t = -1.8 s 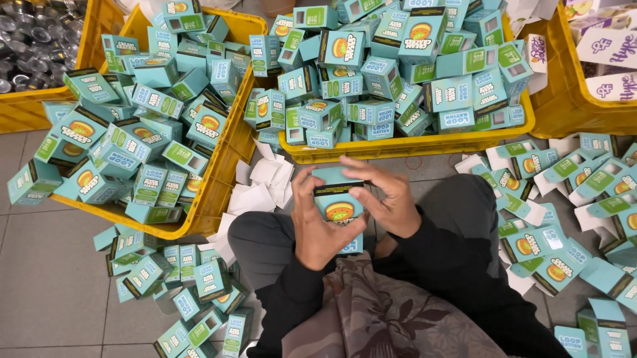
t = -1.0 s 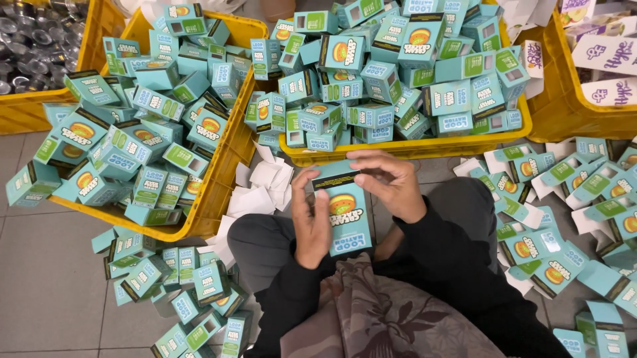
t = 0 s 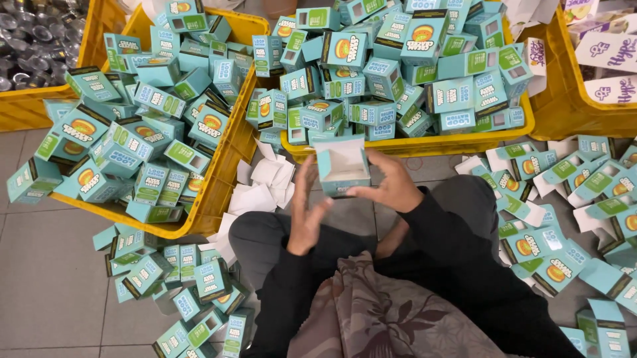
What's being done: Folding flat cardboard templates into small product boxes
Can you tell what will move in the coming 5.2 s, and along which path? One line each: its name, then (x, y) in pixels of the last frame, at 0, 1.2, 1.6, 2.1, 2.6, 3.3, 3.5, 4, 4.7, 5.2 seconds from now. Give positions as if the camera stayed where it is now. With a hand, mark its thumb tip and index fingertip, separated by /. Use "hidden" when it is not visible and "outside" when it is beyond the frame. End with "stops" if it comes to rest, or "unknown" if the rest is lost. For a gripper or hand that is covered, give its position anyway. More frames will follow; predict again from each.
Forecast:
teal product box: (343, 169) (243, 225) (247, 225) (231, 224) (235, 221) (303, 183) (320, 173) (337, 172) stops
white paper insert: hidden (263, 179) (275, 178) (360, 191) (361, 192) (369, 171) (372, 164) (363, 170) hidden hidden
left hand: (334, 198)/(312, 154) (242, 223)/(215, 233) (246, 222)/(218, 230) (235, 225)/(209, 231) (235, 224)/(211, 223) (320, 197)/(290, 181) (333, 187)/(305, 169) (349, 187)/(324, 168) (343, 183)/(317, 170) (344, 181)/(318, 173)
right hand: (349, 192)/(349, 155) (277, 187)/(273, 179) (284, 179)/(280, 178) (370, 188)/(372, 185) (368, 191)/(368, 192) (372, 184)/(373, 165) (380, 180)/(382, 151) (377, 177)/(354, 165) (355, 168)/(355, 179) (350, 177)/(356, 196)

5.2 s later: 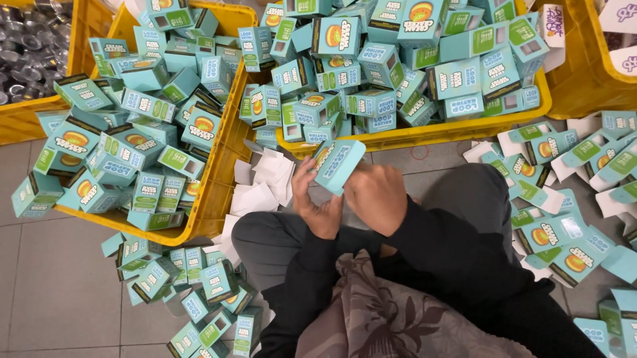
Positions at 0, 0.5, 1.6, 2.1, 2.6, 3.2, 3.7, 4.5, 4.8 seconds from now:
teal product box: (336, 166) (332, 165) (342, 199) (349, 200) (346, 201) (351, 199) (353, 198) (347, 196) (343, 186)
left hand: (344, 177)/(316, 171) (349, 189)/(307, 164) (379, 224)/(300, 176) (383, 217)/(310, 173) (375, 215)/(302, 168) (382, 214)/(314, 174) (369, 197)/(326, 169) (361, 195)/(325, 174) (359, 194)/(310, 175)
right hand: (351, 172)/(357, 192) (351, 184)/(326, 162) (350, 197)/(347, 174) (353, 182)/(347, 173) (381, 186)/(346, 175) (381, 181)/(352, 174) (367, 191)/(352, 171) (359, 180)/(342, 173) (356, 182)/(368, 162)

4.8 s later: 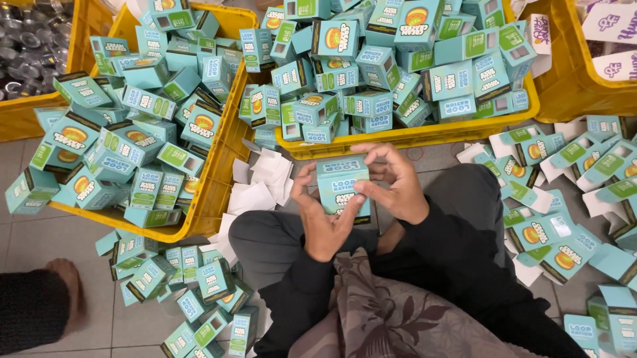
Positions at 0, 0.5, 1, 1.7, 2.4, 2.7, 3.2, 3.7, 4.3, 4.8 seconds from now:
teal product box: (343, 187) (345, 193) (351, 196) (343, 196) (336, 194) (330, 195) (318, 197) (341, 203) (345, 229) (221, 157)
left hand: (359, 195)/(311, 176) (365, 199)/(334, 182) (370, 209)/(330, 176) (362, 209)/(322, 173) (351, 201)/(321, 174) (342, 193)/(316, 175) (311, 189)/(303, 177) (352, 228)/(317, 184) (346, 240)/(326, 215) (236, 177)/(194, 153)
right hand: (355, 183)/(368, 163) (352, 179)/(348, 178) (354, 191)/(340, 176) (345, 191)/(328, 181) (345, 173)/(331, 175) (338, 169)/(323, 157) (328, 173)/(316, 163) (345, 179)/(339, 177) (360, 235)/(349, 208) (365, 218)/(366, 192)

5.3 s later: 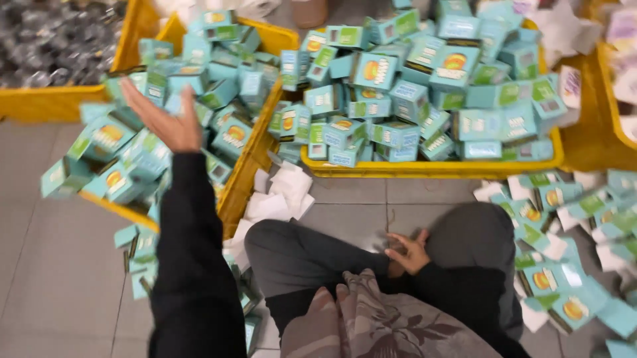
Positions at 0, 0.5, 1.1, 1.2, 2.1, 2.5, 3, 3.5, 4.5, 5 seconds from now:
teal cardboard box template: (550, 278) (566, 276) (578, 274) (589, 267) (403, 213) (383, 210) (393, 241) (335, 236) (351, 236) (377, 221)
teal cardboard box template: (577, 306) hidden hidden hidden (423, 185) (400, 193) (401, 205) (401, 205) (401, 205) hidden
bunch of flat teal box templates: (535, 211) (535, 211) (535, 211) (535, 211) (535, 211) (535, 211) (535, 211) (526, 206) (435, 216) (410, 209)
left hand: (192, 85)/(130, 81) (333, 220)/(330, 213) (325, 221)/(323, 213) (326, 222)/(324, 214) (387, 223)/(385, 213) (363, 214)/(342, 202) (385, 249)/(386, 233) (329, 237)/(317, 226) (351, 236)/(335, 222) (385, 216)/(344, 204)
right hand: (384, 251)/(385, 233) (563, 229)/(601, 228) (561, 264)/(604, 279) (572, 259)/(621, 271) (409, 185)/(444, 165) (386, 192)/(419, 172) (427, 198)/(455, 171) (496, 220)/(555, 212) (462, 193)/(491, 197) (416, 206)/(420, 205)

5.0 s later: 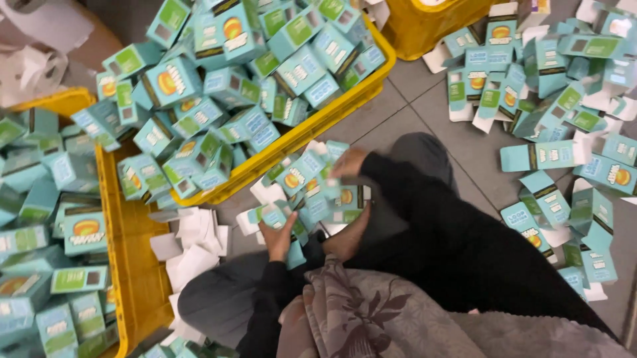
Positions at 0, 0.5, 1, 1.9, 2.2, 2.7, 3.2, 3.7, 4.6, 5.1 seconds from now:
teal cardboard box template: (280, 227) (285, 227) (287, 209) (245, 215) (246, 216) (280, 199) (247, 212) (256, 255) (242, 244) (244, 252)
bunch of flat teal box templates: (320, 184) (301, 177) stops
bunch of flat teal box templates: (488, 85) (504, 82) (396, 99) hidden hidden hidden hidden hidden hidden hidden
left hand: (298, 207)/(263, 215) (300, 219)/(273, 216) (304, 193)/(271, 198) (244, 218)/(215, 208) (234, 227)/(201, 205) (273, 232)/(233, 184) (278, 244)/(244, 213) (261, 254)/(238, 243) (259, 249)/(241, 244) (261, 254)/(201, 234)
right hand: (328, 176)/(334, 170) (491, 81)/(540, 66) (369, 122)/(391, 101) (263, 224)/(252, 185) (258, 216)/(240, 170) (275, 173)/(271, 178) (276, 230)/(266, 175) (268, 238)/(269, 230) (252, 250)/(248, 248) (259, 281)/(232, 262)

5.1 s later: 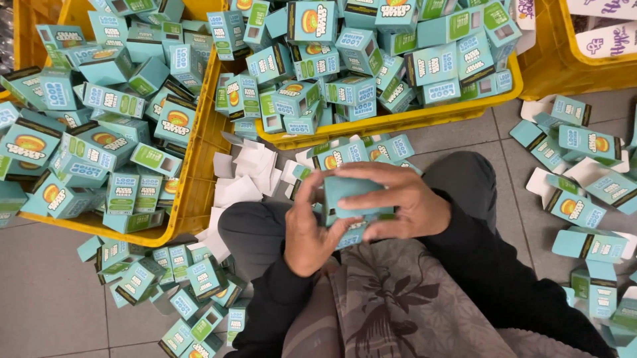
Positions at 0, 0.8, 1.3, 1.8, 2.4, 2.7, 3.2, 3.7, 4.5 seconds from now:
teal cardboard box template: (352, 204) (351, 198) (346, 197) (351, 200) (348, 211) (349, 211) (344, 210) (359, 187) (234, 193)
left hand: (358, 212)/(315, 170) (380, 218)/(320, 165) (373, 218)/(315, 161) (374, 224)/(323, 160) (352, 208)/(327, 176) (352, 207)/(331, 182) (348, 202)/(325, 186) (356, 225)/(331, 152) (252, 197)/(237, 194)
right hand: (365, 236)/(344, 208) (356, 178)/(345, 169) (363, 182)/(337, 166) (366, 181)/(343, 174) (355, 202)/(341, 180) (355, 196)/(345, 183) (352, 197)/(343, 169) (368, 182)/(354, 160) (284, 168)/(282, 160)

